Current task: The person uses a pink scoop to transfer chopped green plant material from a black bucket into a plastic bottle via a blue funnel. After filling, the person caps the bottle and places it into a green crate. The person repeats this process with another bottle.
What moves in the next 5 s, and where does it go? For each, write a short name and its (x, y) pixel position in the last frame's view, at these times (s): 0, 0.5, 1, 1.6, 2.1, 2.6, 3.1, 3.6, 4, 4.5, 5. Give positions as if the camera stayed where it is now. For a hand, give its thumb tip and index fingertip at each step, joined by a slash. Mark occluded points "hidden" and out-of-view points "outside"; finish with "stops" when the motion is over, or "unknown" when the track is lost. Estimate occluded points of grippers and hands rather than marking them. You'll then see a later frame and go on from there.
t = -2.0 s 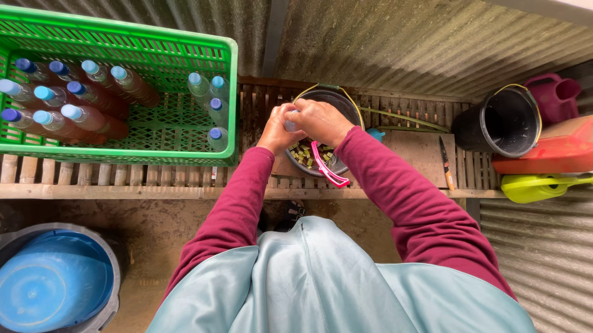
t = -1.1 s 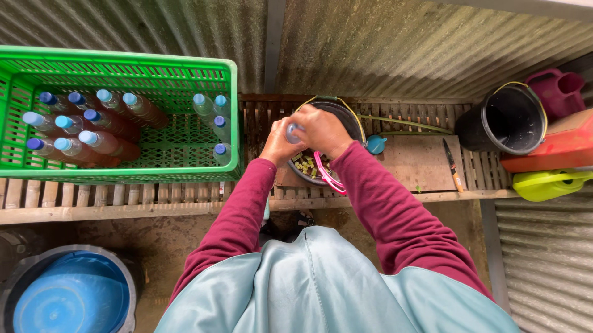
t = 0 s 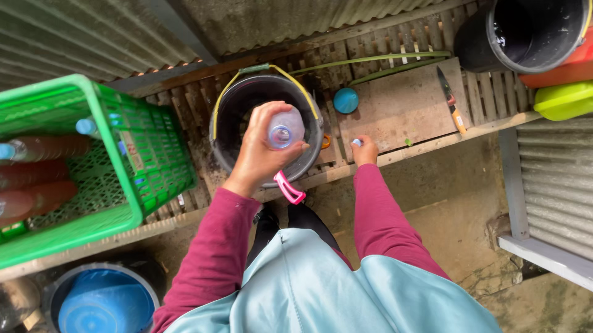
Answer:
clear plastic bottle: (284, 129) (310, 120) (309, 119) (210, 148) (220, 161) hidden hidden hidden hidden hidden hidden
small light blue bottle cap: (357, 142) (344, 132) stops
blue funnel: (346, 101) (346, 101) (334, 100) (365, 157) (264, 147) (200, 160) (201, 152) (203, 158) (205, 158) (205, 147) (206, 148)
white scoop with pink handle: (282, 181) (282, 181) (282, 181) (282, 181) (282, 181) (282, 181) (257, 162) (260, 171) (265, 166) (284, 132) (240, 165)
left hand: (304, 148)/(289, 108) (325, 141)/(315, 103) (324, 142)/(313, 102) (234, 160)/(203, 127) (243, 171)/(217, 144) (232, 168)/(210, 142) (226, 165)/(208, 142) (226, 169)/(206, 146) (231, 172)/(208, 146) (231, 163)/(210, 140) (231, 164)/(212, 140)
right hand: (351, 140)/(357, 132) (338, 137)/(344, 126) (336, 95)/(342, 88) (380, 143)/(368, 138) (263, 136)/(260, 138) (204, 148)/(207, 149) (276, 186)/(280, 172) (282, 181)/(285, 176) (291, 169)/(299, 160) (326, 157)/(325, 151) (307, 202)/(309, 179)

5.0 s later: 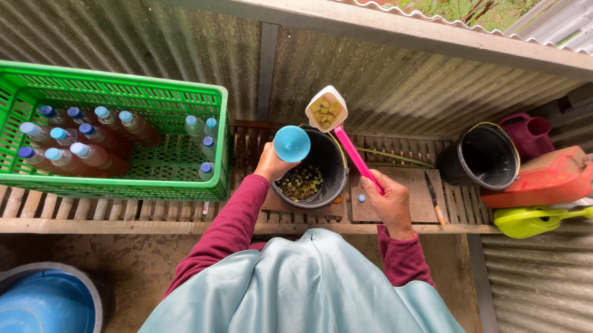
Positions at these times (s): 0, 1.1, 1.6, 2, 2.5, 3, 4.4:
white scoop with pink handle: (341, 135) (331, 140) (329, 144) (330, 144) (331, 144) (332, 144) (326, 176)
right hand: (363, 180)/(366, 168) (353, 185)/(355, 173) (353, 186)/(356, 173) (354, 187)/(355, 175) (355, 187)/(358, 175) (356, 189)/(358, 176) (342, 193)/(345, 194)

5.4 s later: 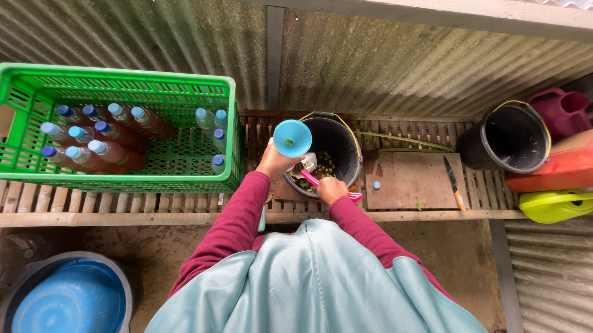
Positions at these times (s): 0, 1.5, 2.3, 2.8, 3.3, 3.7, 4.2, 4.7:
blue funnel: (292, 139) (304, 141) (301, 139) (300, 139) (300, 138) (301, 138) (294, 140) (291, 141)
white scoop with pink handle: (308, 176) (341, 137) (337, 141) (338, 143) (338, 142) (342, 139) (335, 162) (317, 168)
right hand: (320, 184)/(321, 186) (367, 184)/(372, 171) (365, 189)/(373, 174) (365, 189)/(372, 175) (366, 189)/(374, 175) (366, 186)/(371, 171) (352, 179)/(356, 178) (322, 182)/(322, 183)

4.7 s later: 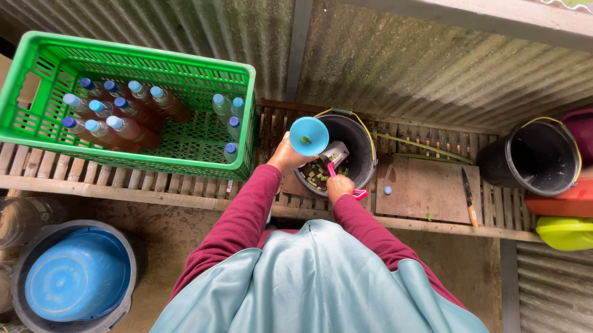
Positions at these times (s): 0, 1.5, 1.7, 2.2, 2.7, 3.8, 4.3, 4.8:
white scoop with pink handle: (332, 166) (369, 137) (364, 139) (357, 140) stops
right hand: (335, 181)/(335, 182) (389, 186)/(396, 173) (386, 188)/(391, 175) (381, 191)/(387, 176) (381, 190)/(388, 176) (378, 191)/(386, 177) stops

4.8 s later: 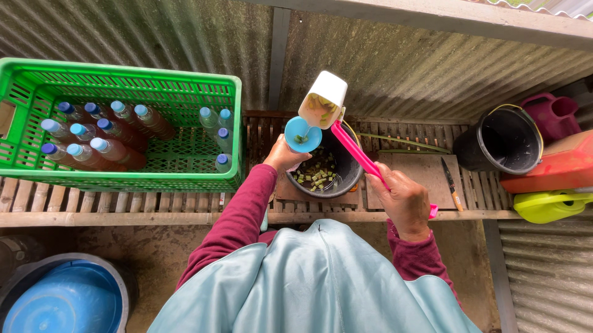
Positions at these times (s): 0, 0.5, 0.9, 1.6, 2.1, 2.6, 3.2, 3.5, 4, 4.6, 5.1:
blue funnel: (303, 135) (302, 134) (301, 136) (295, 143) (292, 142) (303, 138) stops
white scoop with pink handle: (339, 132) (337, 134) (351, 128) (318, 167) (307, 180) (338, 165) (359, 131) (352, 130) (342, 132) stops
right hand: (369, 177)/(376, 161) (367, 179)/(375, 163) (374, 169)/(376, 159) (322, 179)/(324, 179) (314, 188)/(316, 190) (357, 184)/(358, 182) (379, 170)/(383, 161) (375, 172)/(380, 161) (369, 174)/(373, 162) stops

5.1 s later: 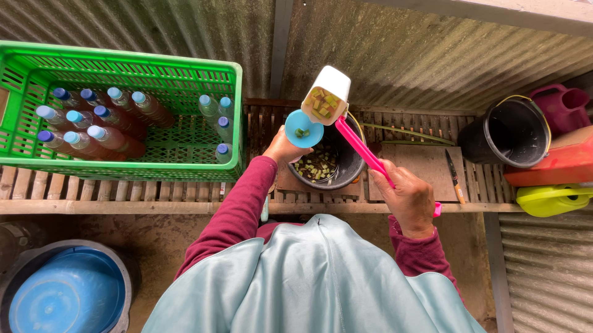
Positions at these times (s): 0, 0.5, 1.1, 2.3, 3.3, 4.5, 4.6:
white scoop with pink handle: (344, 128) (345, 126) (344, 126) (327, 165) (320, 168) (343, 127) (342, 126)
right hand: (372, 172)/(378, 159) (372, 172)/(379, 159) (372, 172)/(380, 160) (337, 176)/(338, 175) (339, 178)/(340, 175) (371, 173)/(378, 157) (370, 174)/(378, 158)

